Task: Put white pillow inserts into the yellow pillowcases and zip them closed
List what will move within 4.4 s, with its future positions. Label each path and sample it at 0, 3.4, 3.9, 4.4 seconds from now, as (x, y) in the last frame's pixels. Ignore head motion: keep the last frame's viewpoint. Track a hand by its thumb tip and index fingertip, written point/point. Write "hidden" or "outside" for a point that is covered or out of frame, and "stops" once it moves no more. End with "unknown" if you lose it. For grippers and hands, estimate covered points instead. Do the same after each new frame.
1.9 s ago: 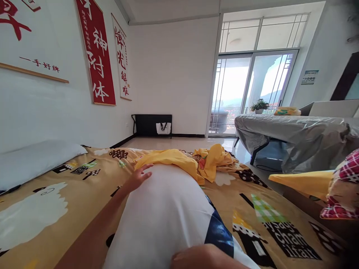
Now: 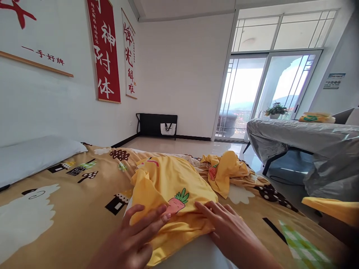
white pillow insert with a blue patch: (182, 253) (167, 265) (167, 265) hidden
yellow pillowcase with carrot print: (168, 194) (159, 198) (166, 214) (173, 233)
left hand: (143, 244)/(148, 259) (118, 189)/(118, 195) unknown
right hand: (216, 228)/(193, 205) (208, 205)/(211, 214) unknown

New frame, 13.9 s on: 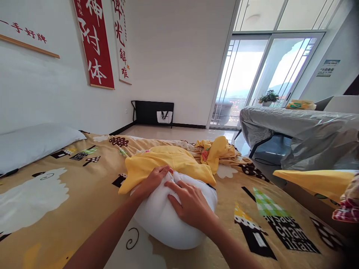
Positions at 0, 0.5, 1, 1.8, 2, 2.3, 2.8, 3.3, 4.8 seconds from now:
white pillow insert with a blue patch: (171, 209) (170, 205) (169, 192) (169, 202) (168, 204) (169, 198) (168, 203) (168, 198) (180, 188)
left hand: (169, 166)/(173, 171) (156, 177)/(156, 177) (152, 168)/(153, 169) (159, 170)/(159, 169) (160, 167)/(161, 163) (155, 161)/(154, 161) (164, 162)/(162, 159) (152, 167)/(155, 162) unknown
right hand: (170, 196)/(164, 186) (169, 191)/(164, 183) (168, 168)/(163, 165) (165, 189)/(158, 182) (165, 192)/(158, 184) (168, 181)/(161, 176) (168, 197)/(161, 187) (170, 182)/(163, 174) (186, 146)/(175, 144)

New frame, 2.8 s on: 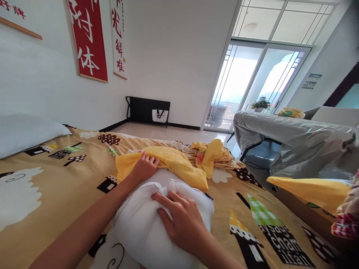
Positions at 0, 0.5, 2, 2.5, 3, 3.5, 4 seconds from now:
white pillow insert with a blue patch: (160, 217) (160, 211) (175, 201) (173, 223) (179, 252) (183, 239) (187, 243)
yellow pillowcase with carrot print: (163, 161) (161, 160) hidden (151, 169) (161, 175) (155, 175) (154, 179)
left hand: (157, 165)/(155, 162) (144, 170)/(147, 165) unknown
right hand: (161, 209)/(152, 197) (163, 191)/(156, 181) (185, 151)/(171, 147) (181, 187)/(164, 179) (186, 221)/(165, 206) (184, 198)/(179, 198) (185, 194)/(187, 198)

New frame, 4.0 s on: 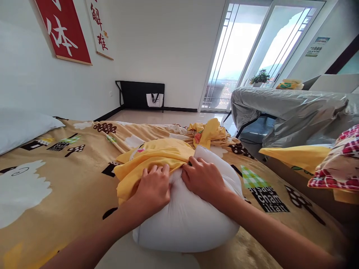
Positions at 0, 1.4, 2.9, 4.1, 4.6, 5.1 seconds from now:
white pillow insert with a blue patch: (188, 205) (198, 189) (202, 182) (230, 175) (236, 171) (226, 170)
yellow pillowcase with carrot print: (154, 158) (159, 158) (155, 152) (184, 142) (193, 134) (183, 138)
left hand: (167, 182)/(167, 176) (142, 198)/(150, 192) (155, 164)/(158, 158) (191, 175)/(198, 166) (185, 160)/(186, 150) (177, 162)/(181, 162)
right hand: (184, 169)/(186, 172) (173, 204)/(172, 172) (180, 201)/(171, 190) (199, 176)/(204, 160) (210, 170)/(226, 153) (187, 185)/(183, 172)

